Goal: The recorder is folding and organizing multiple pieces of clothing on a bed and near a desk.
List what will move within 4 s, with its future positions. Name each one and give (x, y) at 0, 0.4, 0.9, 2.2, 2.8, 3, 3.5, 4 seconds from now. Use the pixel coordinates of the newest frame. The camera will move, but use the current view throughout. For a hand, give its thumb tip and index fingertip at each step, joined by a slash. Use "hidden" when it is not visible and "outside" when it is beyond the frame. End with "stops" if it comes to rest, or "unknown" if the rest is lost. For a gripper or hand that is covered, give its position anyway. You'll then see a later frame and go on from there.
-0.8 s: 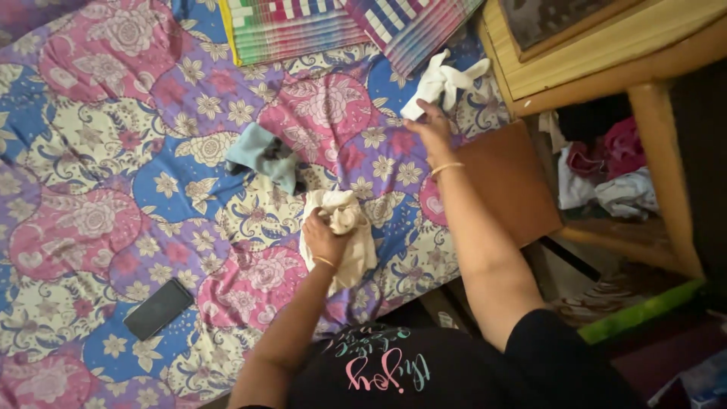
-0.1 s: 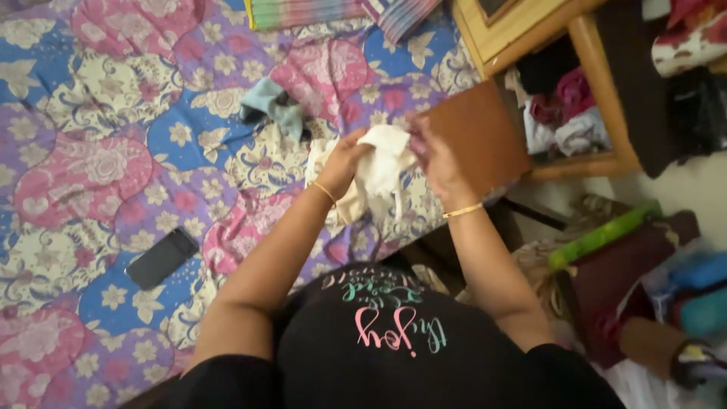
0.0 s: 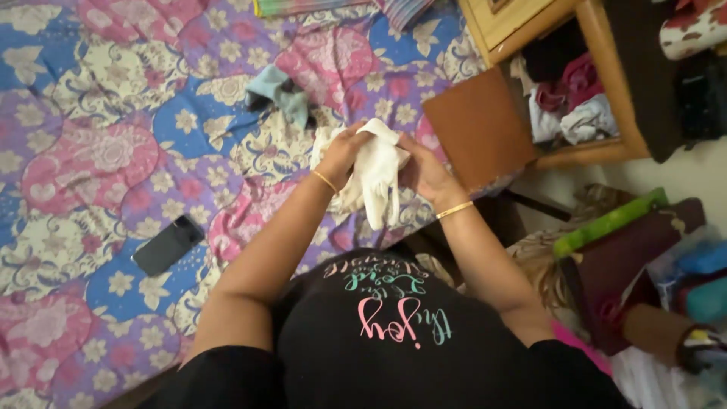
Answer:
white gloves: (378, 168) (357, 201) (360, 176) (432, 163) hidden hidden hidden (561, 44)
cream cloth bundle: (336, 168) (336, 168) (336, 168) (446, 151) hidden hidden hidden (542, 53)
left hand: (371, 134)/(380, 125) (346, 181)/(356, 181) (345, 188)/(353, 177) (424, 154)/(405, 130) (529, 82)/(536, 69) (520, 80)/(525, 68) (527, 75)/(540, 54) (363, 163)/(356, 141)
right hand: (401, 135)/(381, 139) (369, 184)/(360, 183) (378, 183)/(377, 165) (439, 159)/(444, 150) (545, 92)/(556, 92) (550, 96)/(560, 96) (548, 84)/(557, 83) (391, 118)/(393, 95)

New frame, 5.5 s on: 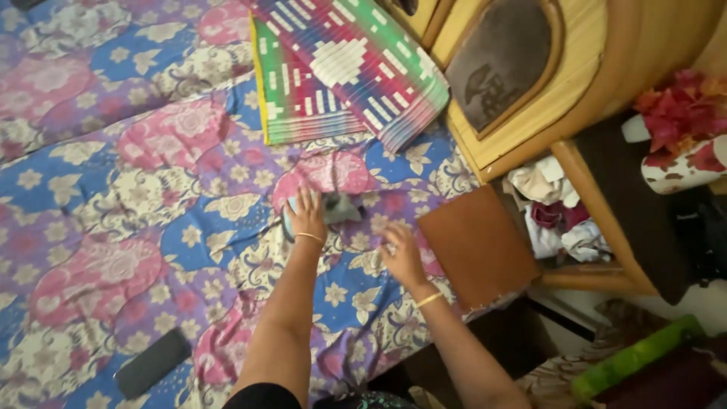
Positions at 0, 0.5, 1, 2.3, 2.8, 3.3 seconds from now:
light blue and grey socks: (321, 211) (381, 236) (424, 230) hidden hidden hidden
wooden cabinet door: (478, 247) (478, 247) (478, 247) (478, 247) (477, 243) (551, 206)
left hand: (317, 211)/(307, 191) (369, 232)/(373, 216) (406, 222)/(402, 213) (482, 236)/(494, 221) (447, 266)/(456, 262) (477, 280)/(492, 276)
right hand: (379, 247)/(377, 231) (375, 249)/(386, 207) (406, 254)/(443, 212) (537, 208)/(575, 201) (444, 274)/(446, 255) (610, 241)/(628, 201)

